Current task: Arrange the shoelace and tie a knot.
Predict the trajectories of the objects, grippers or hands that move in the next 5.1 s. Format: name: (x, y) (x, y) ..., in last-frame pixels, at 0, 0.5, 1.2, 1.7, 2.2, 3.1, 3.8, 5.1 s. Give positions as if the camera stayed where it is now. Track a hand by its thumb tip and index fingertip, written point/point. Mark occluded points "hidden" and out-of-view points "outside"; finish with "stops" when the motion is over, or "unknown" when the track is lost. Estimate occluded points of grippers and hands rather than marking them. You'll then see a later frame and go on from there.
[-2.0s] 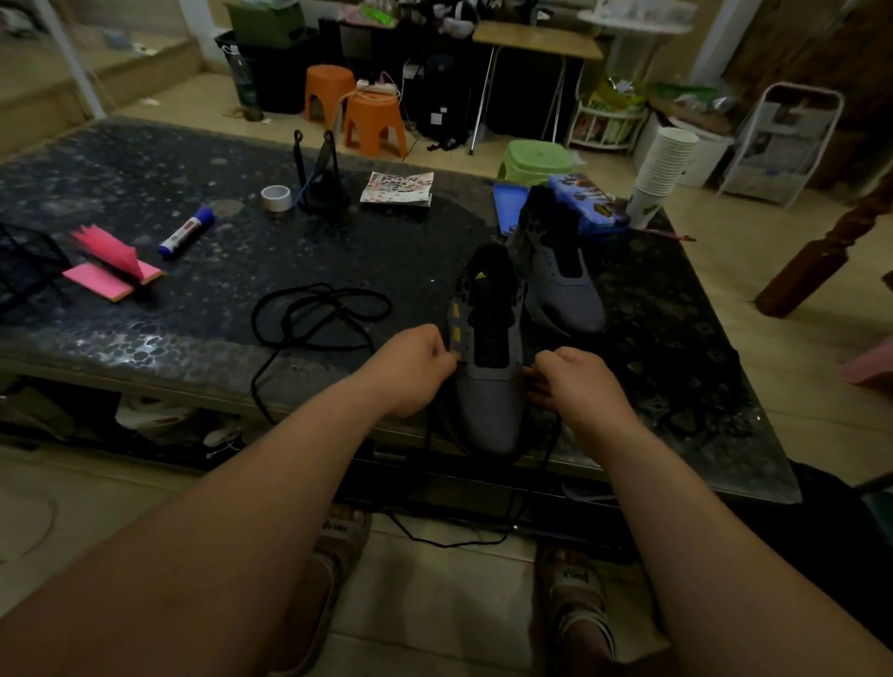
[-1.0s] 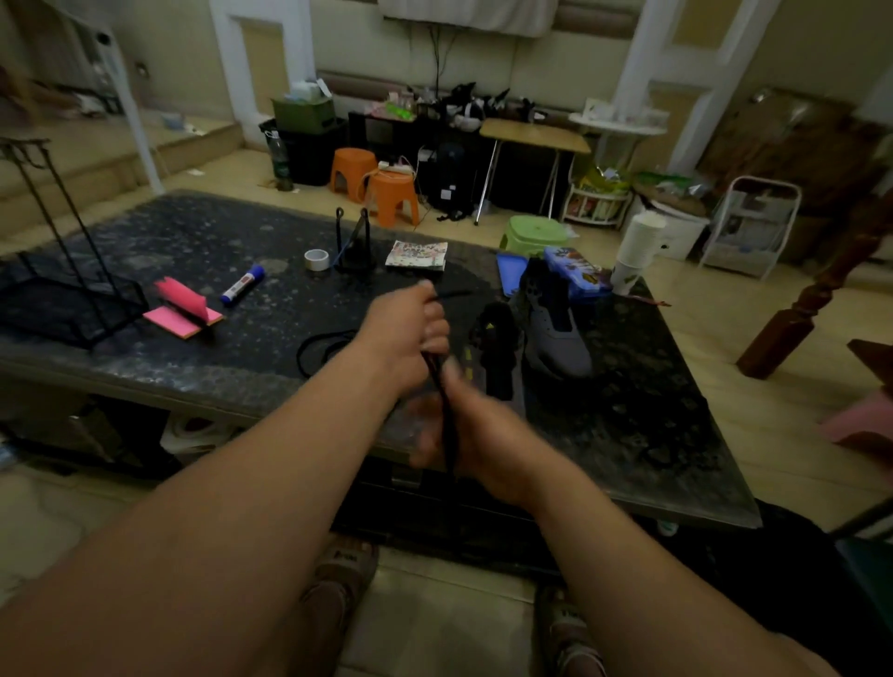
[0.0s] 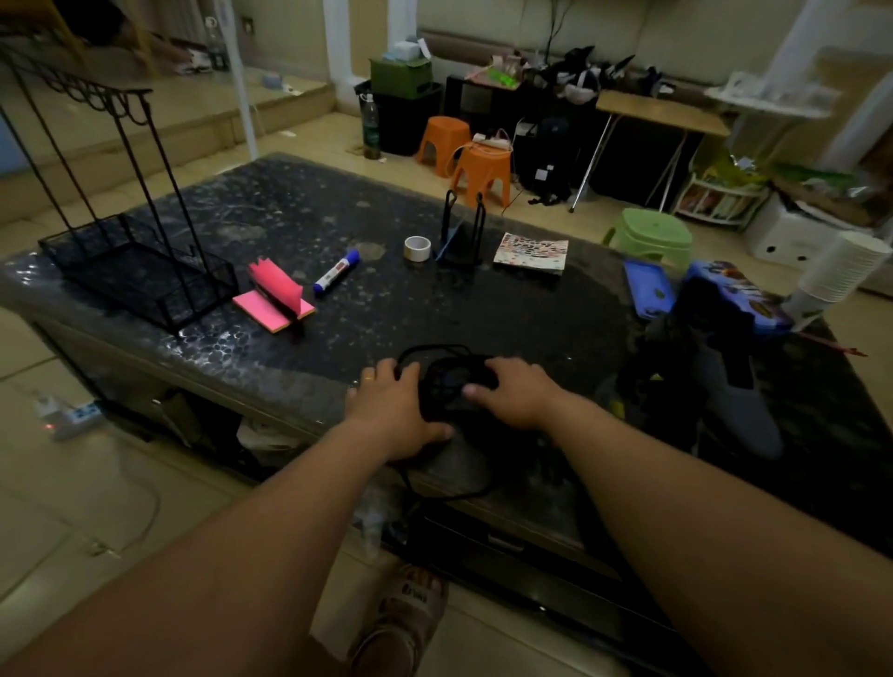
black shoelace: (455, 384) (486, 391) outside hidden hidden hidden hidden hidden
black shoelace: (444, 391) (489, 385) outside hidden hidden hidden hidden hidden
black shoelace: (889, 537) (889, 537) (889, 537) (889, 537) (889, 537) (866, 519) outside (876, 489)
gray sneaker with yellow stripes: (642, 405) (642, 405) (642, 405) (642, 405) (642, 405) (686, 469) (720, 480) (720, 480)
left hand: (446, 424)/(416, 375) (497, 373)/(492, 370) outside outside outside (708, 443)/(663, 380) outside/(875, 551) (828, 440)/(841, 474)
right hand: (469, 394)/(485, 374) (481, 384)/(461, 382) outside outside outside (804, 510)/(809, 509) outside outside

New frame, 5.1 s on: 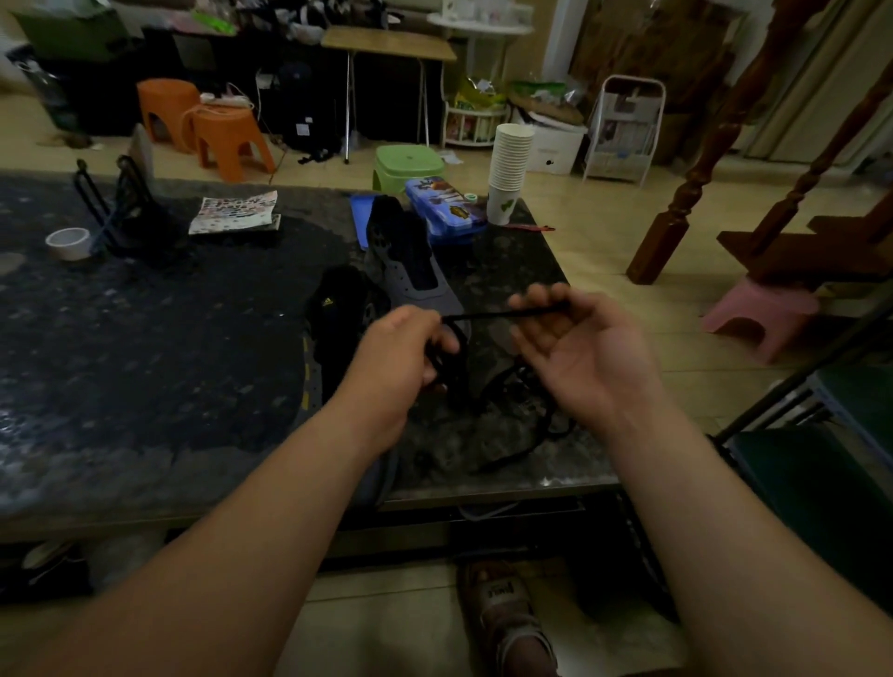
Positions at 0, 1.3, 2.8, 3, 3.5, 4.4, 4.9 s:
black shoelace: (481, 342) (495, 385) (483, 333) (467, 311) (451, 335) (523, 317) (423, 421)
left hand: (438, 314)/(449, 341) (492, 347)/(500, 333) (416, 196)/(419, 253) (422, 65)/(449, 180) (427, 226)/(429, 227) (448, 168)/(448, 192) (380, 320)/(382, 325)
right hand: (556, 298)/(544, 292) (494, 321)/(491, 342) (603, 296)/(598, 318) (545, 348)/(550, 335) (530, 302)/(512, 314) (611, 196)/(603, 166) (389, 334)/(391, 358)

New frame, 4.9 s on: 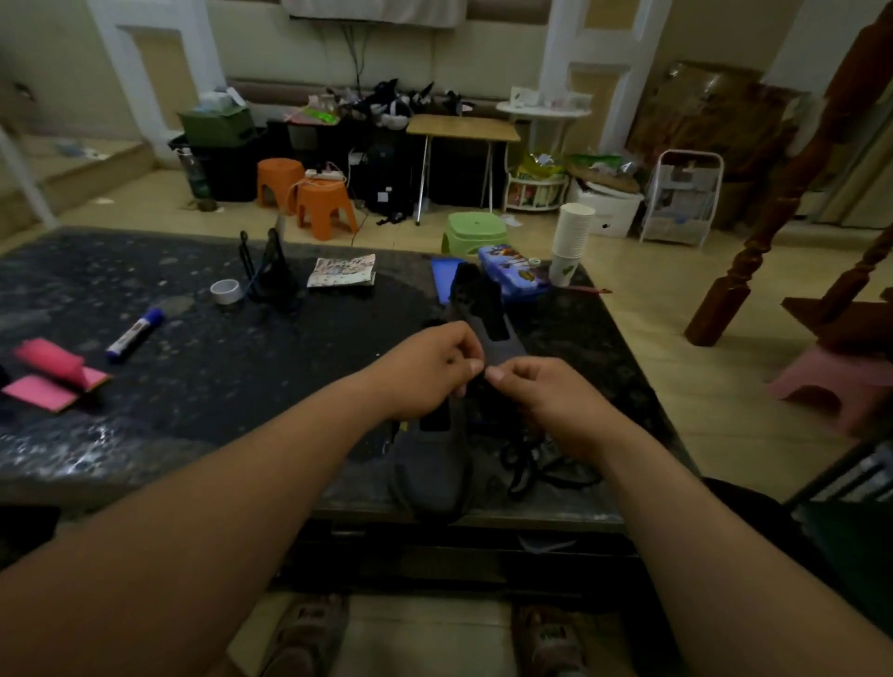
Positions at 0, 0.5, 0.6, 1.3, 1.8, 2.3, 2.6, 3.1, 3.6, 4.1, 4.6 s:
black shoelace: (509, 440) (495, 415) (485, 408) (451, 455) (447, 460) (452, 464) (451, 465) (452, 465) (454, 466) (444, 463) (458, 467)
gray sneaker with yellow stripes: (433, 440) (433, 440) (433, 440) (433, 440) (433, 440) (431, 422) stops
left hand: (476, 363)/(477, 367) (396, 350)/(416, 343) (385, 351)/(409, 330) (382, 341)/(395, 355) (387, 402)/(389, 415) (396, 430)/(390, 443) (398, 422)/(392, 438) (403, 423)/(394, 439) (408, 425)/(399, 433) (411, 425)/(402, 434) (428, 443)/(398, 434)
right hand: (482, 373)/(481, 392) (489, 377)/(488, 398) (480, 388)/(482, 410) (507, 381)/(497, 374) (467, 370)/(461, 406) (422, 411)/(417, 412) (421, 411)/(413, 413) (420, 410)/(412, 415) (425, 417)/(411, 416) (420, 422)/(423, 429) (441, 395)/(444, 407)

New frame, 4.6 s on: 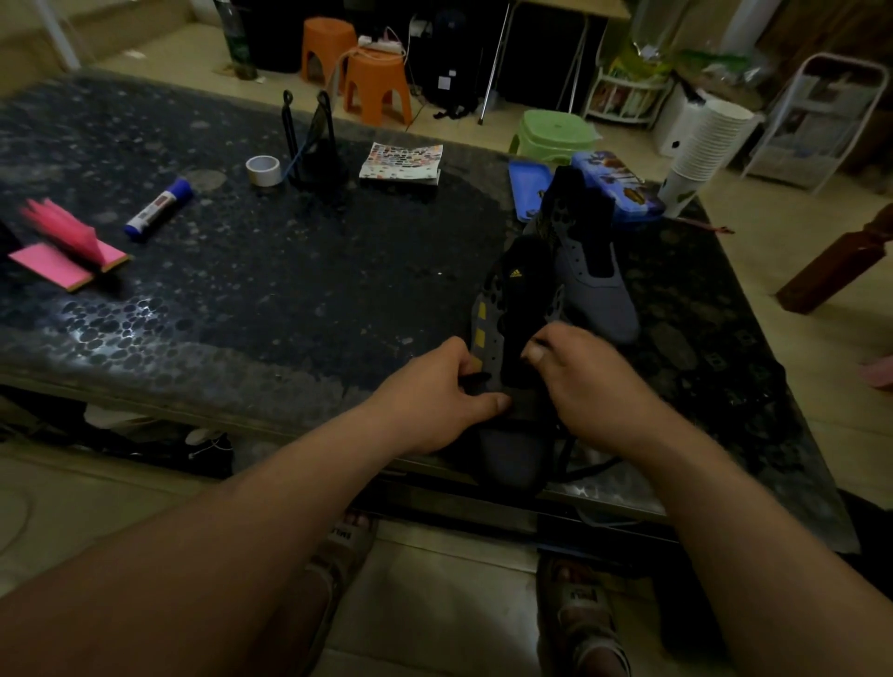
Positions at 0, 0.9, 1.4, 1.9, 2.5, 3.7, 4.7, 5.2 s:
black shoelace: (544, 436) (572, 454) (577, 379) (628, 388) (537, 386) (546, 379) (549, 389) (457, 332)
left hand: (508, 399)/(469, 381) (527, 413)/(476, 386) (545, 460)/(482, 403) (584, 368)/(550, 305) (468, 244)/(470, 250) (546, 375)/(552, 366) (529, 333)/(531, 348) (307, 232)/(310, 223)
right hand: (535, 341)/(534, 356) (508, 369)/(514, 366) (630, 272)/(632, 276) (627, 267)/(619, 273) (590, 372)/(568, 385) (557, 379)/(567, 398) (529, 405)/(567, 405) (528, 412)/(571, 411)

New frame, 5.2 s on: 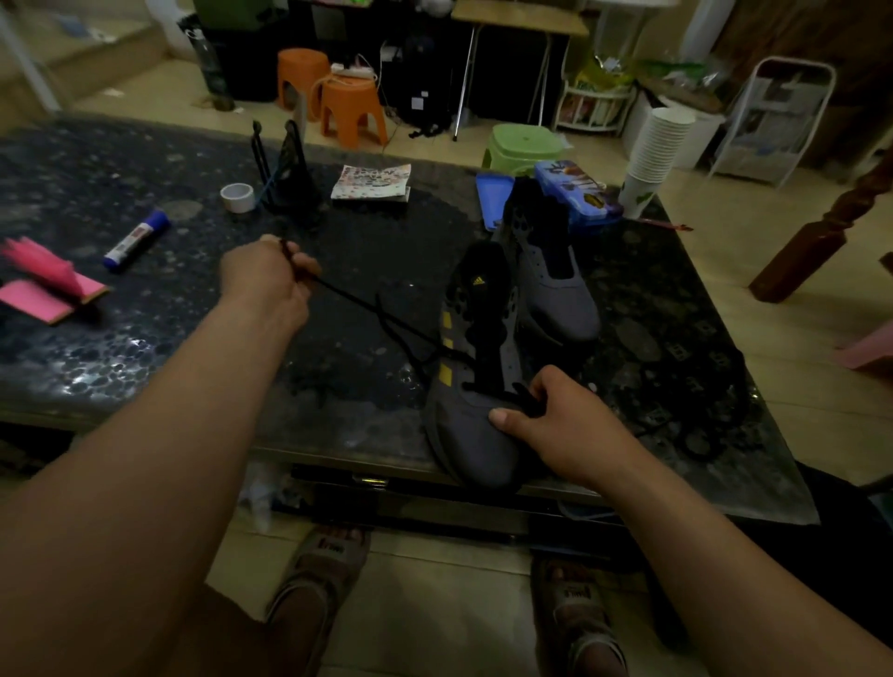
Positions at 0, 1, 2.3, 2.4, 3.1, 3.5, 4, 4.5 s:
black shoelace: (426, 339) (378, 239) (576, 242) (575, 245) (553, 296) (526, 292) (505, 278) (488, 185)
left hand: (275, 253)/(276, 244) (316, 230)/(327, 233) (568, 48)/(588, 61) (573, 28)/(587, 42) outside/(563, 31) (493, 88)/(473, 85) (520, 409)/(444, 330) (489, 251)/(466, 241)
right hand: (493, 409)/(534, 405) (384, 265)/(378, 271) (556, 72)/(515, 72) (567, 77)/(521, 83) (549, 93)/(504, 71) (514, 165)/(519, 218) (477, 132)/(482, 147) (487, 29)/(486, 55)

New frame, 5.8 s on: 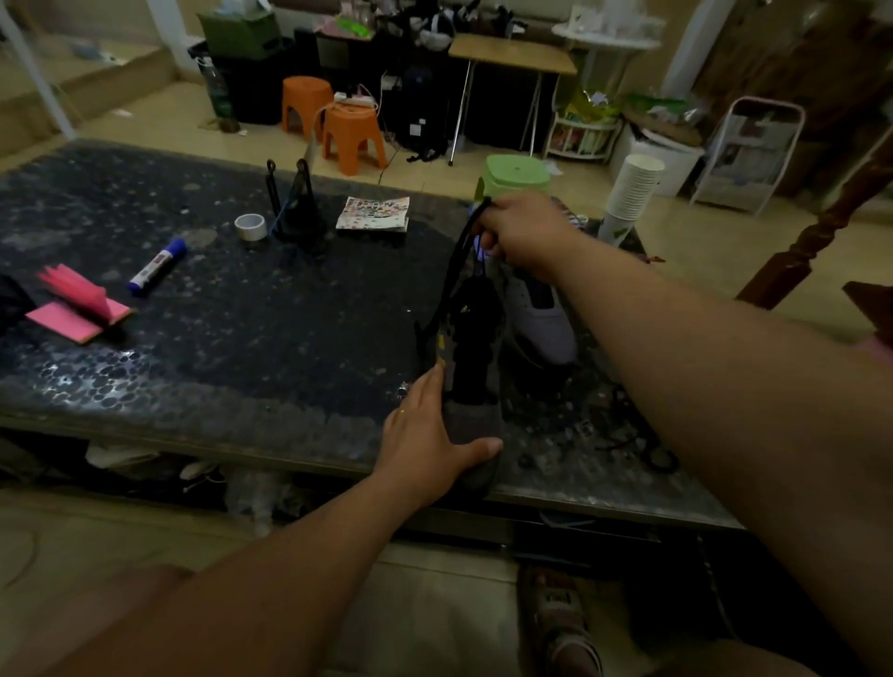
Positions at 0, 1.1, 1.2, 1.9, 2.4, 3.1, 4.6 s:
black shoelace: (453, 272) (466, 393) (475, 399) (471, 402) (465, 398) (458, 380) (484, 381)
left hand: (499, 435)/(435, 360) (469, 394)/(464, 397) (472, 408)/(467, 400) (458, 409)/(463, 400) (450, 405)/(450, 401) (453, 391)/(456, 374) (475, 372)/(469, 374)
right hand: (485, 216)/(477, 234) (473, 401)/(476, 397) (481, 408)/(491, 402) (483, 410)/(495, 402) (480, 393)/(484, 396) (470, 358)/(466, 369) (491, 378)/(492, 380)

